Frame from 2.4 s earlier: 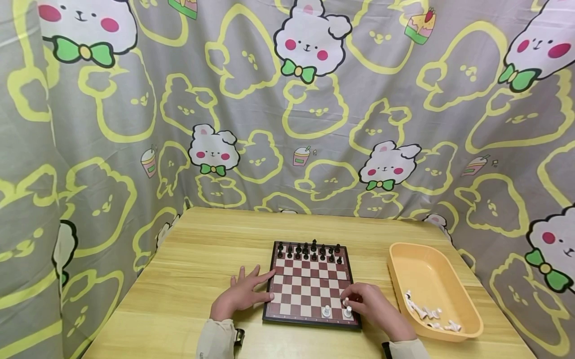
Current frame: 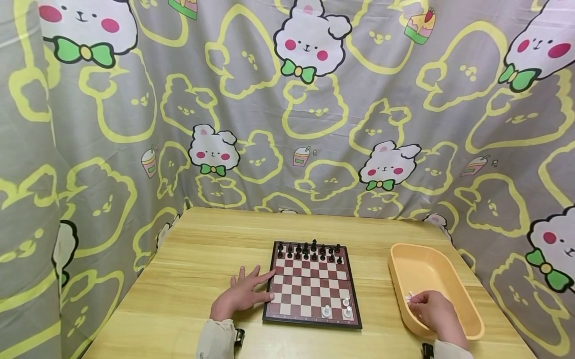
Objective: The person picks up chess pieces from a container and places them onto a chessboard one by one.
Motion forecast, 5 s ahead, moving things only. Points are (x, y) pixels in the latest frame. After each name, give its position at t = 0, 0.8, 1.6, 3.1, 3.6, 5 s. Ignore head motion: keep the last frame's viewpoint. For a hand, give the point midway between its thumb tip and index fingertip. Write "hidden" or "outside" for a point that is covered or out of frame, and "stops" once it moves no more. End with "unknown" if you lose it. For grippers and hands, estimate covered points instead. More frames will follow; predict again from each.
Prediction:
tall white chess piece: (411, 298) (420, 293) (411, 279) (350, 274) (335, 277) (315, 305)
right hand: (412, 308) (424, 281) (414, 277) (350, 275) (333, 279) (311, 307)

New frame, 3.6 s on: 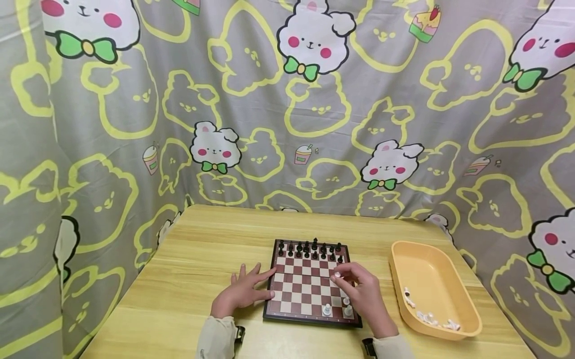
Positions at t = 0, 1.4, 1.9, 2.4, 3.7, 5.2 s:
tall white chess piece: (336, 276) (315, 303) stops
right hand: (334, 278) (312, 305) (313, 308) (313, 307) (413, 281) (408, 297)

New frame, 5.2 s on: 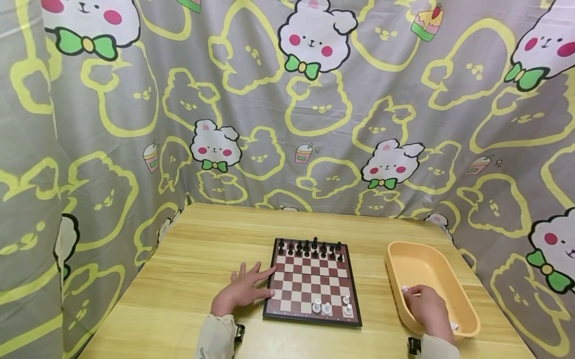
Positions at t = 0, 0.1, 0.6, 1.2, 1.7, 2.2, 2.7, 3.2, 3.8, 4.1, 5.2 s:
tall white chess piece: (407, 290) (406, 287) (414, 283) (408, 273) (405, 269) (391, 265) (367, 265) (339, 270) (315, 280) (308, 285) (306, 301)
right hand: (408, 296) (407, 292) (411, 283) (410, 272) (407, 271) (394, 265) (367, 267) (339, 272) (315, 283) (307, 288) (303, 306)

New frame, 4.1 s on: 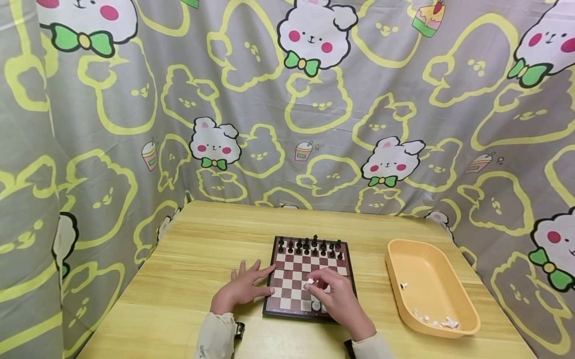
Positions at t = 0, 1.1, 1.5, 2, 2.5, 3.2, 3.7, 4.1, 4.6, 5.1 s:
tall white chess piece: (308, 283) (306, 299) stops
white chess pawn: (404, 285) (404, 285) (404, 285) (404, 285) (404, 285) (404, 285) (405, 287) (406, 289) (408, 291) (413, 277)
right hand: (306, 286) (303, 304) (302, 305) (302, 306) (329, 276) (400, 279) (399, 288) (409, 283) (413, 282) (415, 279)

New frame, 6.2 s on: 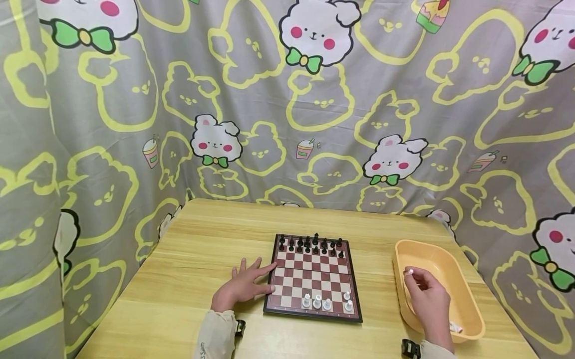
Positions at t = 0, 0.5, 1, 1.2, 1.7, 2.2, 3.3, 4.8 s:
white chess pawn: (410, 272) (408, 270) (399, 266) (393, 266) (383, 267) (365, 269) (338, 286) (336, 295)
right hand: (409, 273) (409, 270) (399, 267) (393, 267) (381, 268) (363, 271) (335, 290) (335, 297)

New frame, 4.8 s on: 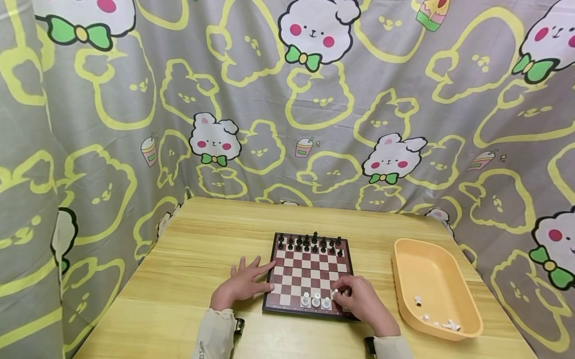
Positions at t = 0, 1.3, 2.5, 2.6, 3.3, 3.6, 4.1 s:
small white chess piece: (418, 300) hidden hidden hidden (415, 290) (419, 288) (417, 275)
right hand: (334, 296) (396, 297) (409, 287) (410, 290) (417, 291) (419, 285) (420, 272)

